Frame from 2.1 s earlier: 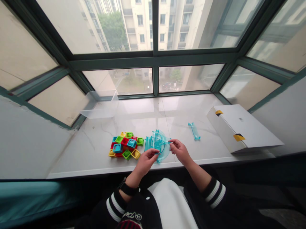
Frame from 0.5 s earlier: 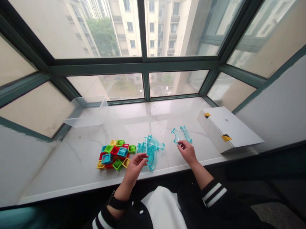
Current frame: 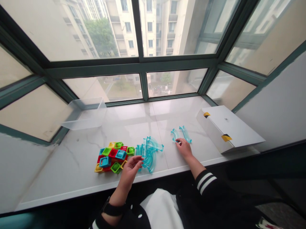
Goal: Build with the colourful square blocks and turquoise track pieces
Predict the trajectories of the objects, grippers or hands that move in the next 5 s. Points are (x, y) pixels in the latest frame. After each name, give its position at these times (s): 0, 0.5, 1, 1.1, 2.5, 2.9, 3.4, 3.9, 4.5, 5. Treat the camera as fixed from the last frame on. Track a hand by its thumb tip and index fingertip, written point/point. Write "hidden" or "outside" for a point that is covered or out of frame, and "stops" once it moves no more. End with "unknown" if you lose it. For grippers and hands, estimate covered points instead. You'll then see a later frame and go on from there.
left hand: (142, 161)/(141, 157) (142, 160)/(143, 158) (143, 161)/(144, 159) (143, 161)/(144, 159) (140, 161)/(139, 157) (139, 163)/(139, 158) (145, 168)/(149, 163) (146, 170)/(149, 161) (147, 165)/(147, 160) (149, 165)/(149, 162)
right hand: (177, 142)/(176, 141) (176, 143)/(175, 141) (176, 143)/(174, 141) (176, 143)/(174, 141) (172, 150)/(171, 147) (161, 154)/(160, 147) (156, 162)/(153, 157) (157, 161)/(155, 161) (159, 158)/(156, 155) (156, 160)/(152, 154)

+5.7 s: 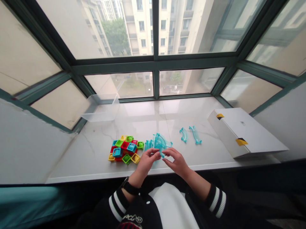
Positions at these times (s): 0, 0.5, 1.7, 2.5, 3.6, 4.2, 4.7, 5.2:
curved turquoise track piece: (161, 147) (177, 135) (183, 132) (183, 133) stops
left hand: (160, 152)/(159, 151) (178, 147)/(178, 140) (184, 140)/(182, 135) (185, 141)/(182, 136) (186, 141)/(181, 135) (184, 139)/(180, 132) (145, 145)/(144, 142) (147, 162)/(148, 156)
right hand: (164, 158)/(162, 153) (182, 146)/(180, 145) (186, 140)/(183, 139) (186, 141)/(183, 139) (187, 141)/(183, 139) (187, 142)/(184, 138) (180, 150)/(178, 149) (170, 159)/(167, 158)

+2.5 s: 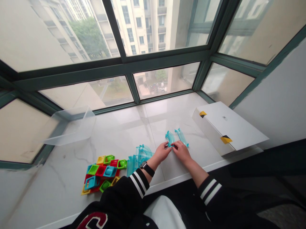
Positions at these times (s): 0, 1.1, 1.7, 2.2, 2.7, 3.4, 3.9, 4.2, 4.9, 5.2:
left hand: (172, 148)/(169, 142) (173, 148)/(168, 141) (170, 148)/(166, 139) (124, 169)/(124, 163) (130, 186)/(132, 178) (135, 180)/(135, 181) (132, 179)/(132, 183) (133, 180)/(134, 184) (124, 179)/(124, 185) (122, 182)/(122, 187)
right hand: (173, 147)/(171, 146) (175, 147)/(170, 146) (175, 149)/(171, 145) (168, 161)/(165, 159) (158, 174)/(155, 172) (158, 174)/(155, 175) (155, 175)/(152, 172) (141, 183)/(138, 169) (142, 183)/(139, 173) (140, 179)/(138, 170)

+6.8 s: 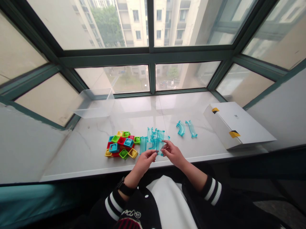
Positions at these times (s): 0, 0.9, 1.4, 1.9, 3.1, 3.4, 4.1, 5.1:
straight turquoise track piece: (157, 141) (171, 131) (170, 128) stops
left hand: (158, 153)/(158, 152) (159, 149)/(160, 147) (155, 151)/(156, 150) (157, 152)/(158, 150) (163, 145)/(166, 138) stops
right hand: (162, 149)/(161, 142) (174, 142)/(171, 140) (174, 135)/(171, 134) (173, 136)/(170, 134) stops

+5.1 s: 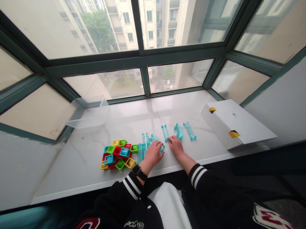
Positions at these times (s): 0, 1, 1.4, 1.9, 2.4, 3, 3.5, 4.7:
wavy turquoise track piece: (158, 143) (158, 143) (159, 147) (156, 148) (158, 146) (159, 149) (158, 150) (165, 158)
left hand: (163, 152)/(165, 144) (163, 152)/(165, 144) (163, 152)/(166, 144) (153, 153)/(152, 143) (153, 153)/(152, 146) (153, 153)/(152, 147) (149, 151)/(147, 144) (148, 158)/(148, 150)
right hand: (170, 141)/(167, 139) (170, 142)/(168, 137) (162, 148)/(161, 145) (163, 149)/(161, 147) (164, 149)/(163, 146) (165, 148)/(163, 148) (165, 150)/(164, 149) (172, 164)/(170, 155)

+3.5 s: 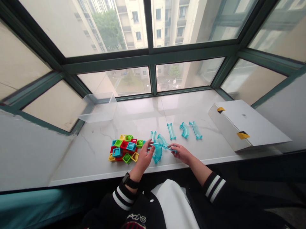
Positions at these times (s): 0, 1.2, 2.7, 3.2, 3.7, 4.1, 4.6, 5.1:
wavy turquoise track piece: (163, 146) (169, 153) (199, 126) (195, 128) stops
left hand: (154, 147)/(152, 140) (153, 153)/(154, 146) (152, 154)/(153, 151) (151, 156)/(152, 152) (152, 156)/(152, 153) (152, 156)/(152, 153) (150, 155)/(150, 150) (149, 155)/(148, 149)
right hand: (170, 147)/(169, 147) (177, 160)/(175, 152) (199, 130)/(204, 131) (196, 132)/(200, 131) (194, 134)/(200, 131) (195, 136)/(200, 131) (188, 140)/(186, 140) (164, 158)/(160, 152)

